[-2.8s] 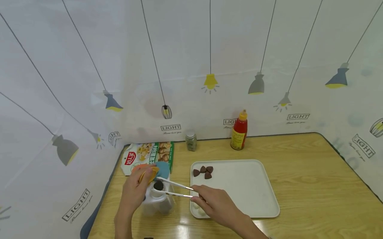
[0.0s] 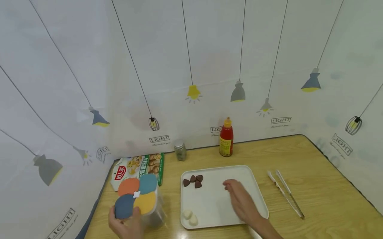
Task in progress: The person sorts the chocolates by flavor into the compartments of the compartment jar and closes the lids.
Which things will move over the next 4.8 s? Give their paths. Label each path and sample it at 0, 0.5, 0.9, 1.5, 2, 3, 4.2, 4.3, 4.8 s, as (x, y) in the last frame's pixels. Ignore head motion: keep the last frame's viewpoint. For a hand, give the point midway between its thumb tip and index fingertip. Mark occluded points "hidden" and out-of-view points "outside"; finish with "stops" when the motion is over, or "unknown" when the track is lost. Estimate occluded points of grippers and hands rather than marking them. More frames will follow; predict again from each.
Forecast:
white-tipped metal tongs: (287, 193) (287, 193) (287, 193) (287, 193) (287, 193) (282, 186) (267, 192) (257, 198) (223, 215)
right hand: (224, 182) (163, 173) (162, 182) (163, 190) (159, 198) (262, 182) (266, 194) (256, 199) (225, 213)

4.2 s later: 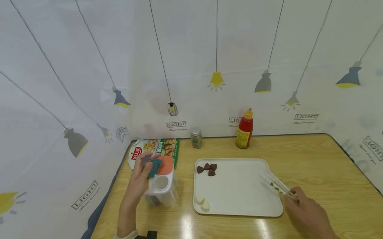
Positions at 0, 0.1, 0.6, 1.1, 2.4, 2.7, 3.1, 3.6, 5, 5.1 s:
white-tipped metal tongs: (284, 190) (273, 195) (237, 206) (227, 207) (224, 193) (219, 184) (198, 180) (185, 180) (221, 191) (223, 193)
white chocolate piece: (205, 206) (205, 206) (205, 206) (202, 204) (201, 188) (195, 177) (173, 177) (160, 177) hidden hidden
right hand: (282, 192) (271, 195) (238, 205) (227, 205) (222, 188) (217, 181) (200, 179) (185, 178) (217, 188) (219, 190)

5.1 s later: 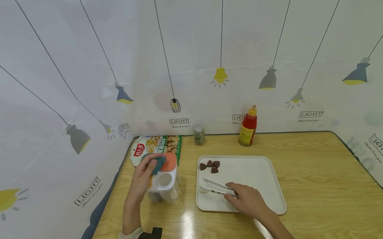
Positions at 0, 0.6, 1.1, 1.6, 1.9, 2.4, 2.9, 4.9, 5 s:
white-tipped metal tongs: (226, 191) (223, 194) (225, 193) (216, 182) (199, 183) (188, 185) (206, 183) (315, 199) (315, 199)
white chocolate piece: (203, 191) (202, 188) (204, 186) (194, 171) (175, 174) hidden hidden hidden hidden
right hand: (222, 188) (220, 190) (222, 189) (215, 179) (200, 180) (189, 184) (206, 183) (200, 155) (186, 152)

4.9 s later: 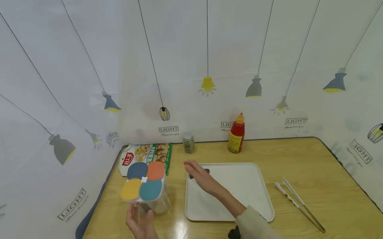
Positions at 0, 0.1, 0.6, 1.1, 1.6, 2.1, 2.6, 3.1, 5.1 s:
left hand: (143, 201) (145, 202) (145, 197) (129, 188) (127, 181) (127, 183) (141, 182) (153, 170) (149, 166)
right hand: (188, 163) (174, 160) (167, 167) (174, 172) (166, 187) (162, 188) stops

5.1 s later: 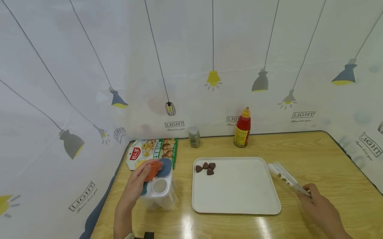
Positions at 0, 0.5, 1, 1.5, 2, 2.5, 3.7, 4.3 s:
white-tipped metal tongs: hidden (234, 181) (227, 180) (234, 181) (231, 176) (198, 182) (185, 187) (186, 186)
brown triangular chocolate: (210, 172) (210, 172) (205, 171) (212, 171) (206, 162) (172, 172) (159, 181) hidden

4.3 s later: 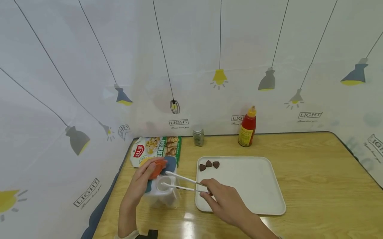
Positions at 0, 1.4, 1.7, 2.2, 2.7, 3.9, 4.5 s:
white-tipped metal tongs: (191, 185) (233, 172) (234, 172) (236, 172) (200, 180) (188, 186) (198, 178)
brown triangular chocolate: (216, 165) (214, 162) (215, 162) (213, 160) (174, 172) (163, 181) hidden
right hand: (201, 186) (235, 172) (237, 173) (237, 172) (208, 181) (195, 185) (205, 179)

